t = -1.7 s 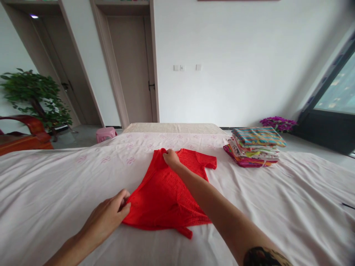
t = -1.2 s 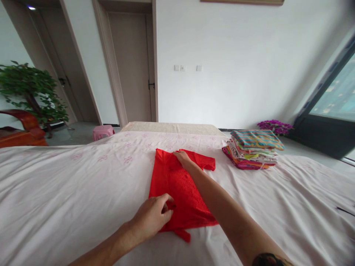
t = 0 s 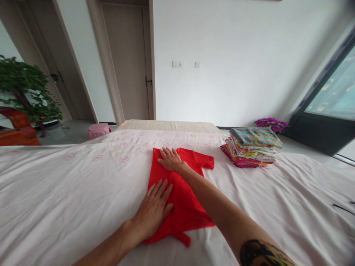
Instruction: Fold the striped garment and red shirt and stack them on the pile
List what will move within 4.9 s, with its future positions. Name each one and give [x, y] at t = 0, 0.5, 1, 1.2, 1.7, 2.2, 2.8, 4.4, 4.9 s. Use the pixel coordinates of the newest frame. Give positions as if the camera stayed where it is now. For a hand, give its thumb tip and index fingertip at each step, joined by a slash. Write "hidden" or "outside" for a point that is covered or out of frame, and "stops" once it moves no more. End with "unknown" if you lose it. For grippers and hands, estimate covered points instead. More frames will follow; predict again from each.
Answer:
red shirt: [177, 191] [182, 189] [183, 188] [181, 188] [176, 189] [169, 187] [165, 189] [167, 192] [167, 192]
left hand: [171, 205]/[172, 186] [172, 203]/[170, 183] [171, 202]/[169, 184] [170, 202]/[169, 185] [167, 201]/[169, 185] [185, 230]/[189, 209] [189, 256]/[199, 234] [156, 151]/[155, 152] [157, 156]/[154, 149]
right hand: [159, 159]/[161, 151] [197, 153]/[198, 149] [202, 156]/[203, 157] [188, 151]/[187, 152] [167, 157]/[168, 158] [204, 205]/[204, 197] [189, 216]/[186, 208] [190, 227]/[187, 225] [186, 226]/[182, 226]

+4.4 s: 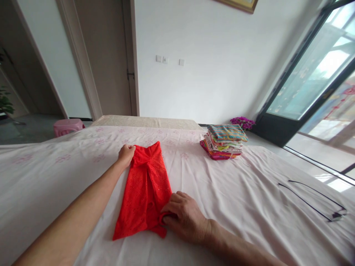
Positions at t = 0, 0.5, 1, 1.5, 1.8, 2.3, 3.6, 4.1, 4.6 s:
left hand: [135, 147]/[135, 148] [137, 153]/[134, 146] [141, 158]/[141, 151] [151, 167]/[150, 158] [150, 165]/[145, 155] [144, 164]/[143, 156] [144, 146]/[144, 147] unknown
right hand: [166, 217]/[163, 216] [162, 217]/[158, 218] [170, 194]/[163, 189] [150, 152]/[152, 144] [156, 151]/[158, 146] [148, 172]/[150, 159] [147, 171]/[146, 161] [145, 175]/[143, 169] [146, 172]/[146, 159]

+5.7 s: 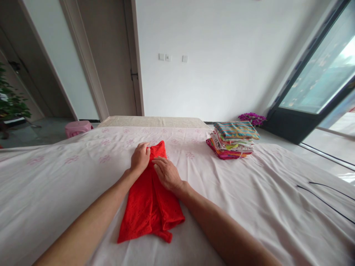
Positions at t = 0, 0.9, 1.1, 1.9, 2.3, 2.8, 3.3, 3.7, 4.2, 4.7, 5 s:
red shirt: [150, 186] [150, 187] [147, 185] [146, 188] [144, 189] [145, 188] [147, 186] [144, 188] [146, 190] [145, 192] [144, 206]
left hand: [148, 150]/[150, 144] [139, 188]/[140, 173] [137, 220]/[145, 207] [136, 238]/[151, 223] [137, 241]/[151, 228] [143, 255]/[155, 225] [143, 257]/[154, 236] [140, 259]/[155, 231] [107, 240]/[128, 230] [124, 232]/[130, 230] [124, 229]/[128, 233]
right hand: [155, 166]/[150, 163] [157, 176]/[151, 171] [163, 194]/[152, 199] [169, 213]/[158, 222] [163, 212]/[155, 217] [164, 210]/[156, 213] [162, 188]/[160, 173] [155, 210]/[148, 193] [177, 220]/[164, 220] [173, 222]/[161, 219] [175, 225]/[171, 231]

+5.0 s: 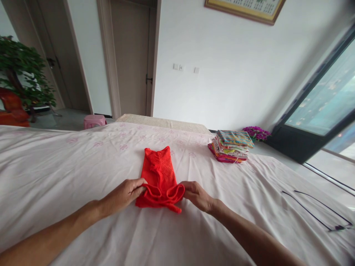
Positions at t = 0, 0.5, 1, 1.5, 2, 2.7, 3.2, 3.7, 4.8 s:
red shirt: [159, 177] [158, 172] [158, 171] [158, 172] [158, 175] [159, 167] [158, 163] stops
left hand: [147, 187]/[148, 193] [150, 172]/[147, 173] [146, 171]/[145, 168] [142, 193]/[151, 181] [141, 187]/[145, 189] [149, 179]/[150, 170] [147, 155]/[146, 154] [159, 157]/[160, 153] [150, 155]/[148, 155]
right hand: [179, 192]/[176, 196] [170, 170]/[168, 169] [171, 170]/[171, 164] [178, 196]/[171, 183] [177, 207]/[168, 190] [175, 164]/[173, 169] [171, 153]/[170, 154] [162, 156]/[161, 150] [167, 160]/[168, 152]

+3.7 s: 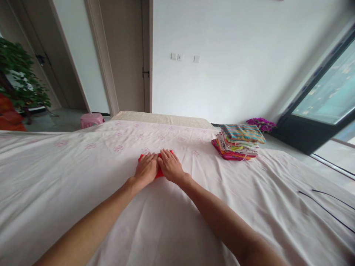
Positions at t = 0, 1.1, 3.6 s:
left hand: [157, 160]/[159, 155] [147, 158]/[145, 158] [161, 161]/[156, 156]
right hand: [161, 159]/[160, 151] [167, 162]/[168, 153] unknown

